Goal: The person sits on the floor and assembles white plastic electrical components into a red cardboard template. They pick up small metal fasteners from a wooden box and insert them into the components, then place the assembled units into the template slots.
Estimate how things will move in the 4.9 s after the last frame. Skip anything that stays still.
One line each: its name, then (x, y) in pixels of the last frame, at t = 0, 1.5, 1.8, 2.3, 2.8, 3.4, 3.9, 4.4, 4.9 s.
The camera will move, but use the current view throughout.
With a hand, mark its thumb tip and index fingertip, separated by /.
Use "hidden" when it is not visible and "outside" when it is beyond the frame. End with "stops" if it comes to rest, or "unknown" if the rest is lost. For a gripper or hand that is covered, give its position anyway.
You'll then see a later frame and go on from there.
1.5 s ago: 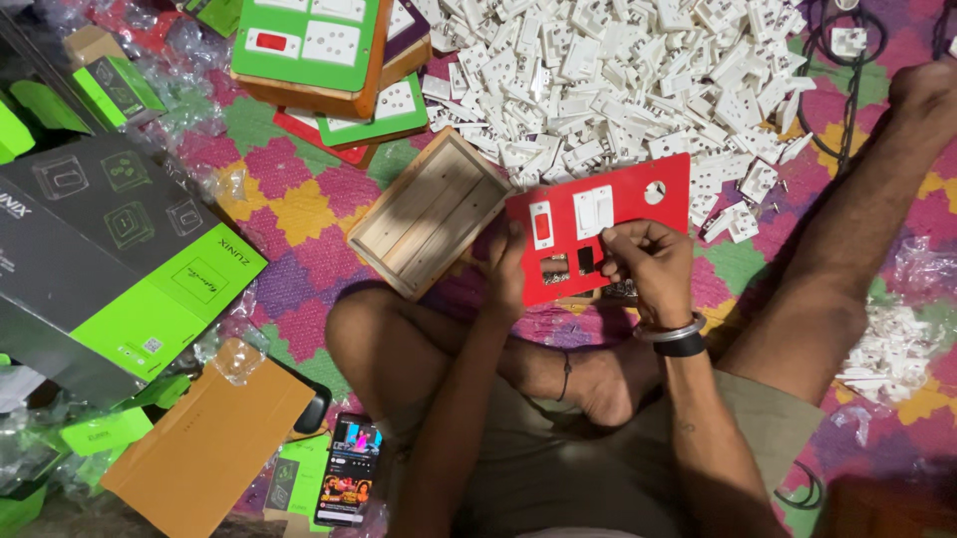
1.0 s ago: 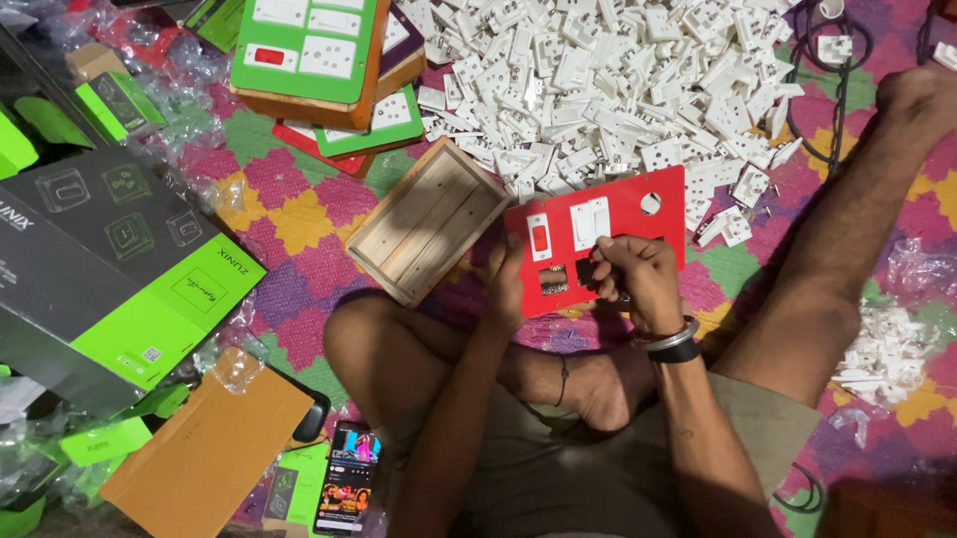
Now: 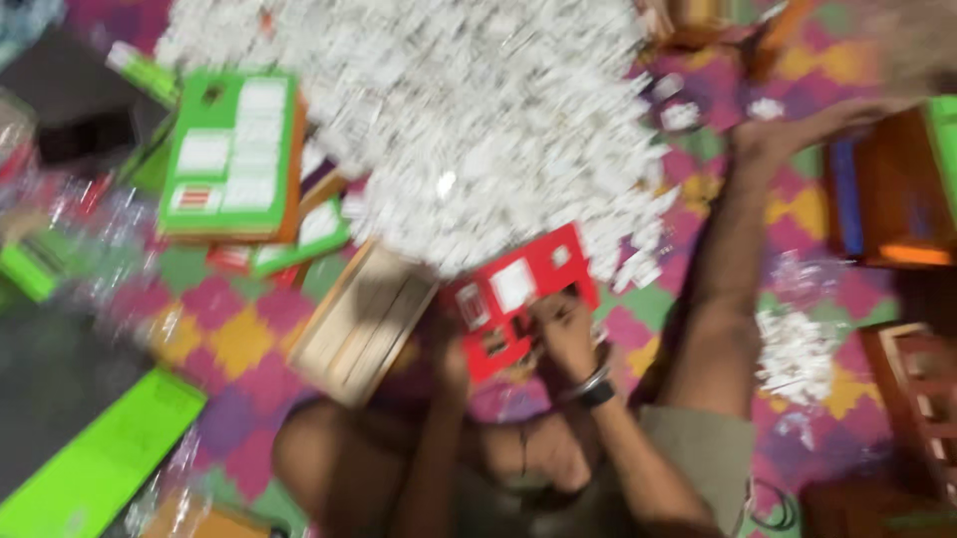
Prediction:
red switchboard panel with white fittings: (517, 300) (503, 286) (506, 301) (510, 294) (520, 297) (521, 297) (517, 298) (511, 291) (482, 279)
left hand: (454, 319)/(465, 303) (432, 308)/(441, 288) (437, 312)/(452, 289) (447, 309)/(453, 295) (450, 311)/(463, 296) (449, 312)/(465, 291) (457, 309)/(468, 295) (434, 293)/(454, 281) (398, 306)/(409, 286)
right hand: (537, 298)/(538, 321) (531, 321)/(527, 312) (511, 310)/(506, 301) (512, 303)/(510, 305) (513, 306)/(513, 314) (516, 309)/(515, 316) (523, 290)/(521, 304) (534, 284)/(531, 290) (548, 331)/(556, 319)

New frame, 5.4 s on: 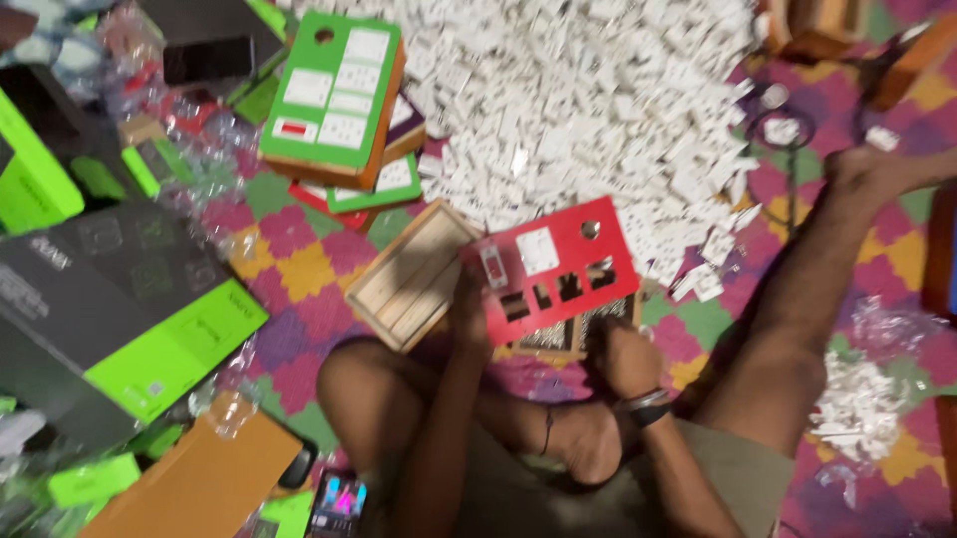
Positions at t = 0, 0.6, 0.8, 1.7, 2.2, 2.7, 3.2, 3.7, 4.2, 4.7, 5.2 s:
red switchboard panel with white fittings: (550, 271) (576, 278) (579, 285) (585, 293) (541, 251) (545, 261) (552, 275) (558, 289) (568, 295) (560, 292) (557, 320)
left hand: (472, 270)/(478, 256) (491, 272)/(501, 255) (503, 275)/(514, 257) (502, 275)/(519, 261) (469, 255)/(488, 245) (468, 259)/(480, 252) (482, 268)/(494, 252) (494, 273)/(502, 251) (500, 276)/(519, 262) (489, 279)/(497, 257) (524, 317)/(489, 278)
right hand: (596, 341)/(602, 329) (629, 286)/(625, 284) (610, 258)/(603, 254) (599, 249)/(602, 246) (636, 286)/(646, 282) (605, 313)/(613, 313) (592, 314)/(603, 318) (571, 263)/(568, 264) (562, 264)/(561, 259) (585, 256)/(607, 242) (623, 314)/(617, 305)

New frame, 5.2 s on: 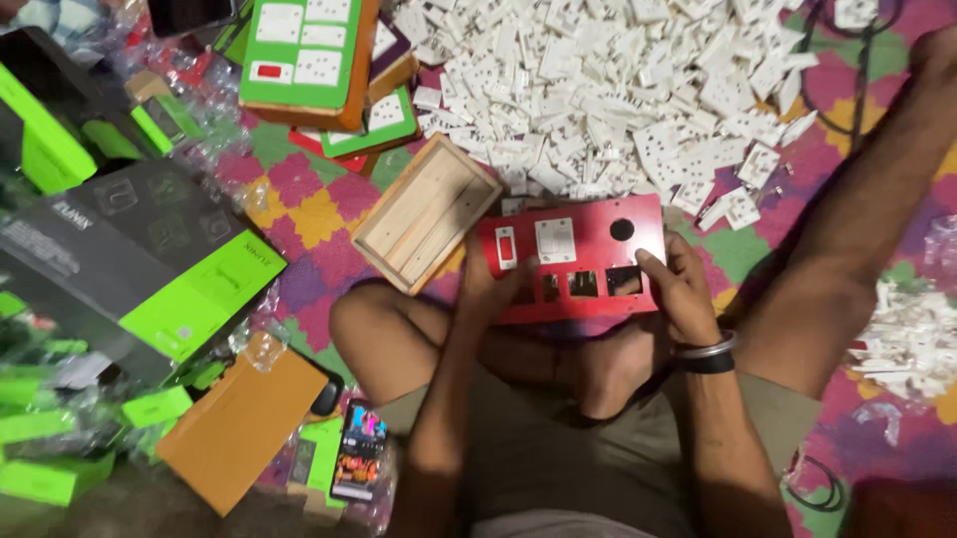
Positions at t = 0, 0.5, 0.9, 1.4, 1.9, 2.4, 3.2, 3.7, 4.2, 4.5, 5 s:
red switchboard panel with white fittings: (573, 259) (575, 290) (567, 302) (567, 300) (603, 304) (618, 299) (480, 249) (456, 244) (451, 248) (449, 258) (445, 262)
divided wooden box of fasteners: (544, 275) (544, 275) (544, 275) (544, 275) (544, 275) (544, 275) (544, 275) (611, 251) (598, 252) (615, 258) (614, 254)
left hand: (535, 257)/(499, 216) (538, 289)/(495, 247) (532, 296)/(494, 254) (537, 297)/(479, 249) (560, 321)/(563, 268) (561, 337)/(595, 290) (470, 296)/(500, 261) (452, 285)/(481, 258) (447, 285)/(474, 262) (442, 289)/(468, 261) (438, 289)/(465, 260)
right hand: (647, 251)/(642, 241) (615, 284)/(611, 276) (605, 292)/(600, 286) (607, 283)/(604, 292) (655, 252)/(635, 244) (689, 228)/(655, 223) (541, 262)/(546, 267) (631, 228)/(666, 221) (639, 237)/(661, 218) (666, 224)/(669, 199) (671, 221)/(678, 196)

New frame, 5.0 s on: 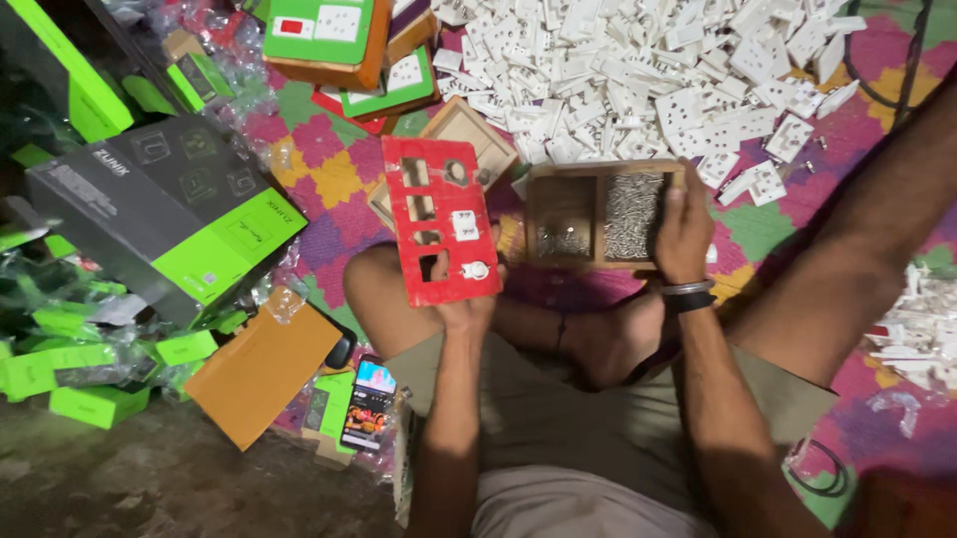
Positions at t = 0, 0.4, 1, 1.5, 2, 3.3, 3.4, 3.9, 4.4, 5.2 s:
red switchboard panel with white fittings: (441, 223) (440, 217) (449, 211) (470, 210) (472, 204) (480, 218) stops
left hand: (433, 249)/(462, 222) (433, 248)/(463, 219) (446, 247)/(470, 220) (468, 254)/(478, 219) (469, 250)/(493, 218) (465, 258)/(498, 233) stops
right hand: (672, 185)/(682, 158) (674, 179)/(682, 154) (659, 180)/(675, 162) (550, 238)/(550, 231) (547, 235)/(549, 237) (527, 226)/(530, 222) (528, 226)/(531, 224) (533, 221)/(532, 218) (524, 226)/(535, 227) (530, 234)/(533, 220)

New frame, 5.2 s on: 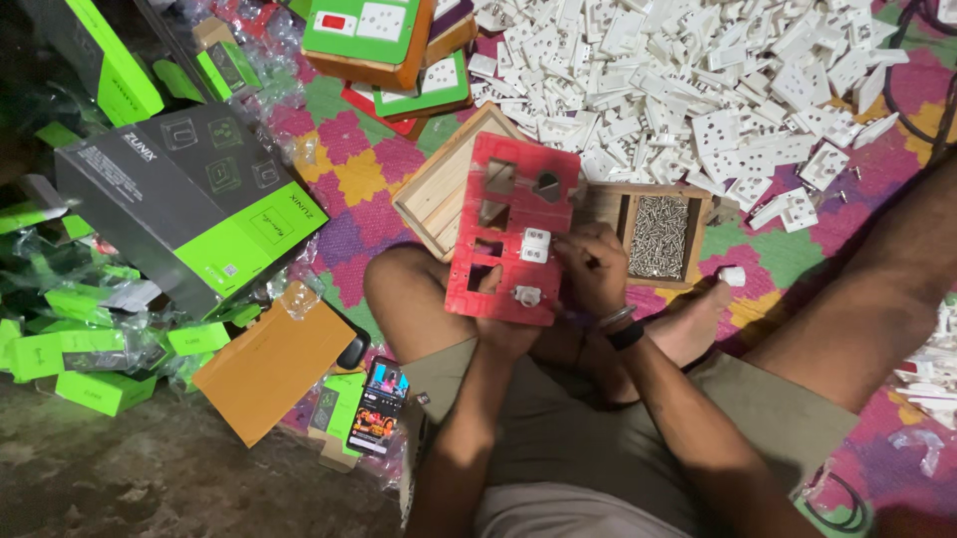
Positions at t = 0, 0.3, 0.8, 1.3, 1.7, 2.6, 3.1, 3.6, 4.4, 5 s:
red switchboard panel with white fittings: (513, 230) (509, 229) (513, 229) (526, 230) (532, 229) (540, 211) (543, 210) (544, 212) (466, 383) (536, 214)
left hand: (492, 266)/(529, 244) (488, 266)/(525, 243) (495, 270)/(531, 246) (512, 274)/(539, 248) (518, 273)/(543, 250) (524, 271)/(553, 254) (528, 269)/(558, 257) (531, 265)/(558, 254) (559, 206)/(593, 197) (520, 248)/(555, 234)
right hand: (558, 248)/(561, 235) (572, 251)/(565, 231) (565, 252)/(570, 243) (572, 247)/(576, 240) (583, 246)/(581, 241) (580, 247)/(586, 246) (589, 243)/(594, 243) (584, 235)/(583, 234) (512, 371)/(511, 368) (590, 223)/(600, 221)

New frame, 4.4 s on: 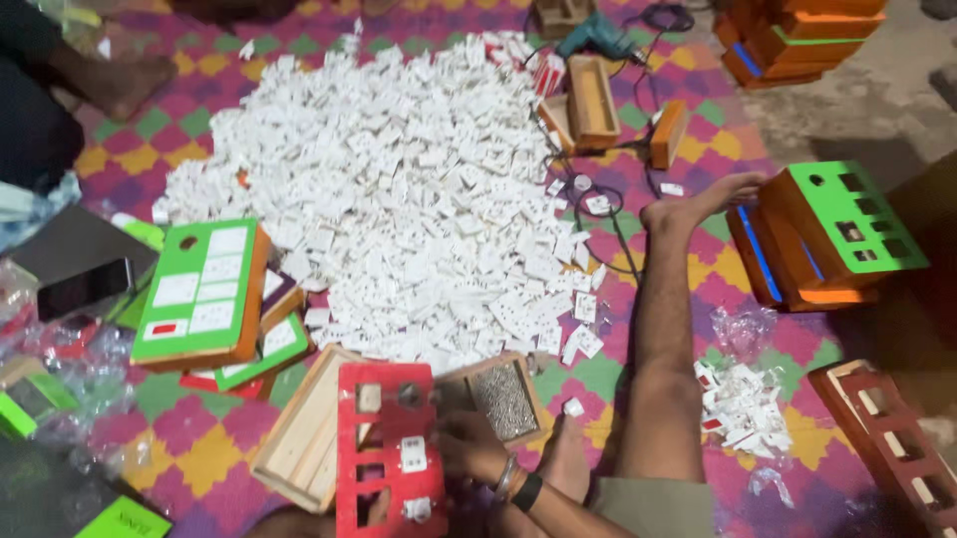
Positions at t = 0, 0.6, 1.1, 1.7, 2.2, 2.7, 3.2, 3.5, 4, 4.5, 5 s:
red switchboard panel with white fittings: (389, 456) (443, 280) (447, 293) (425, 293) (437, 292) stops
left hand: (463, 270)/(492, 260) (431, 312)/(462, 296) (430, 332)/(462, 307) (415, 333)/(444, 312) (429, 333)/(452, 311) (434, 334)/(462, 314) (430, 333)/(459, 312) (432, 334)/(459, 312) (424, 333)/(457, 309) (423, 336)/(454, 306) (433, 337)/(455, 308)
right hand: (436, 436)/(435, 434) (494, 283)/(503, 281) (498, 299)/(496, 300) (494, 313)/(496, 309) (493, 302)/(493, 299) (491, 305)/(488, 305) (478, 307)/(478, 304) (480, 305)/(486, 306) (480, 306)/(486, 302) (482, 302)/(490, 301) (481, 310)/(482, 303)

